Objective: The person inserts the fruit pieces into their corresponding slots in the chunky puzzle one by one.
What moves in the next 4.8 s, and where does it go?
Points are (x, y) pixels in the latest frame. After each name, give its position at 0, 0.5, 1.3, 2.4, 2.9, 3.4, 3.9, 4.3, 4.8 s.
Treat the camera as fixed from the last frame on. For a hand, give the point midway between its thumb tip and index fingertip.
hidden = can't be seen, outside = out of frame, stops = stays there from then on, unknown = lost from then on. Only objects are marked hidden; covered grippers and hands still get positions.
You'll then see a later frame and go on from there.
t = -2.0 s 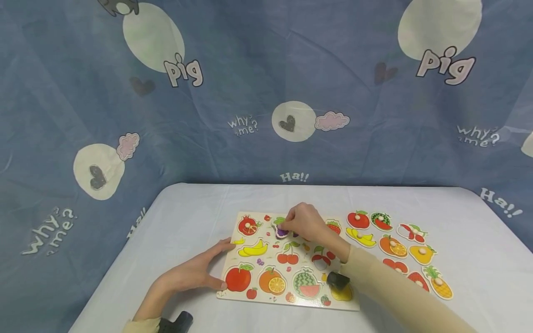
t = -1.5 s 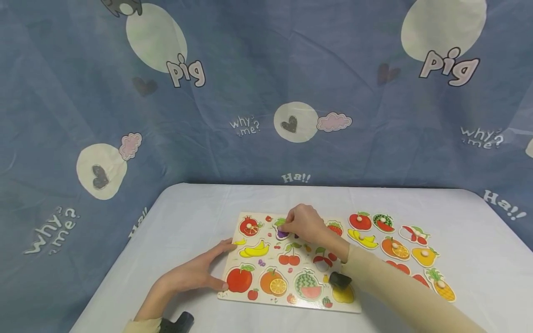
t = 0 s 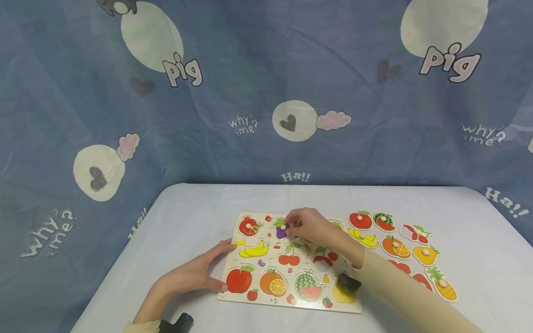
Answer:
right hand: (278, 228) (286, 229) (304, 238) (340, 245) (356, 244) (363, 239) (373, 242) (380, 251) (396, 262)

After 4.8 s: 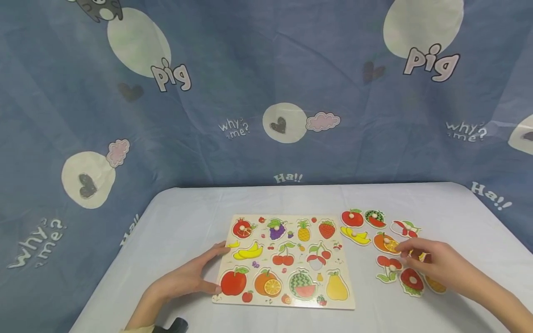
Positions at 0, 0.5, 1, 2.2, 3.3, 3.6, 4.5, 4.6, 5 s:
pineapple puzzle piece: (436, 284) (436, 284) (436, 284) (434, 279) (414, 262) (407, 259) (376, 245) (373, 244) (365, 240)
right hand: (387, 258) (405, 267) (416, 272) (420, 276) (403, 263) (395, 259) (366, 246) (363, 245) (355, 242)

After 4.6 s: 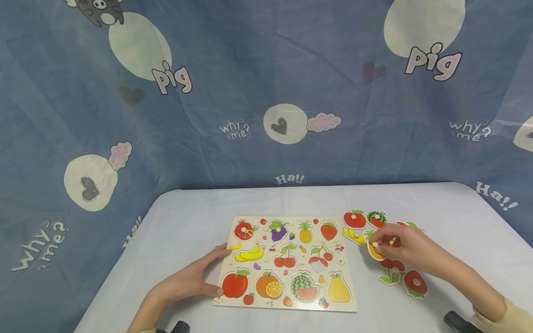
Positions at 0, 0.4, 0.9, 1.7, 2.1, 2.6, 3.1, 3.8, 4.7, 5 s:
pineapple puzzle piece: (375, 246) (366, 242) (354, 236) (338, 226) (331, 226) (323, 224) (315, 223) (309, 227) (305, 230) (305, 230)
right hand: (366, 246) (357, 244) (346, 236) (329, 226) (321, 227) (313, 225) (306, 224) (301, 226) (296, 229) (296, 230)

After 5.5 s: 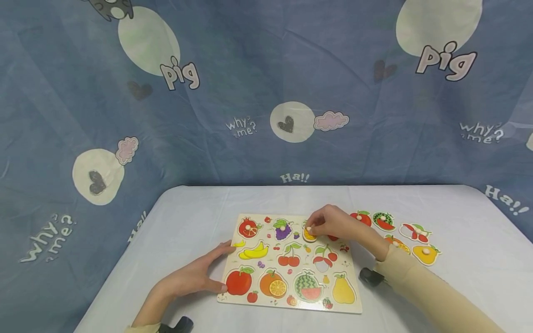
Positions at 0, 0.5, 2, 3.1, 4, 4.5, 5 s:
right hand: (300, 231) (300, 231) (313, 224) (341, 230) (367, 251) (382, 265) (399, 279)

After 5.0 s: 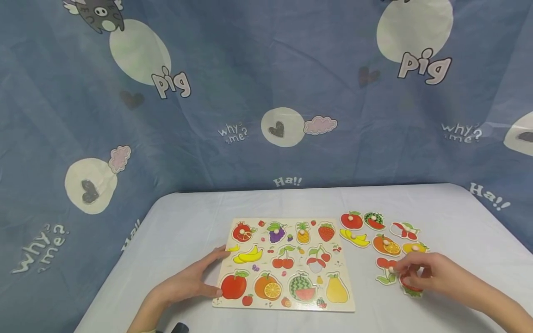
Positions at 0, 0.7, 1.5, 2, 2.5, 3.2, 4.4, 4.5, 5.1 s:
red strawberry puzzle piece: (410, 284) (412, 286) (411, 285) (406, 285) (398, 281) (388, 277) (371, 268) (370, 268) (364, 264)
right hand: (389, 276) (400, 283) (400, 284) (398, 283) (390, 280) (382, 276) (363, 269) (362, 268) (356, 265)

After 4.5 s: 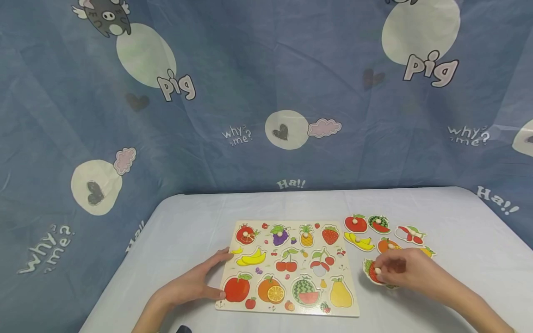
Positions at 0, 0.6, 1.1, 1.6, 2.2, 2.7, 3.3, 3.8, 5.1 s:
red strawberry puzzle piece: (375, 272) (368, 269) (363, 266) (357, 258) (351, 251) (345, 243) (340, 239) (335, 234) (329, 234)
right hand: (367, 272) (360, 269) (355, 266) (351, 259) (345, 251) (338, 245) (334, 239) (327, 234) (320, 236)

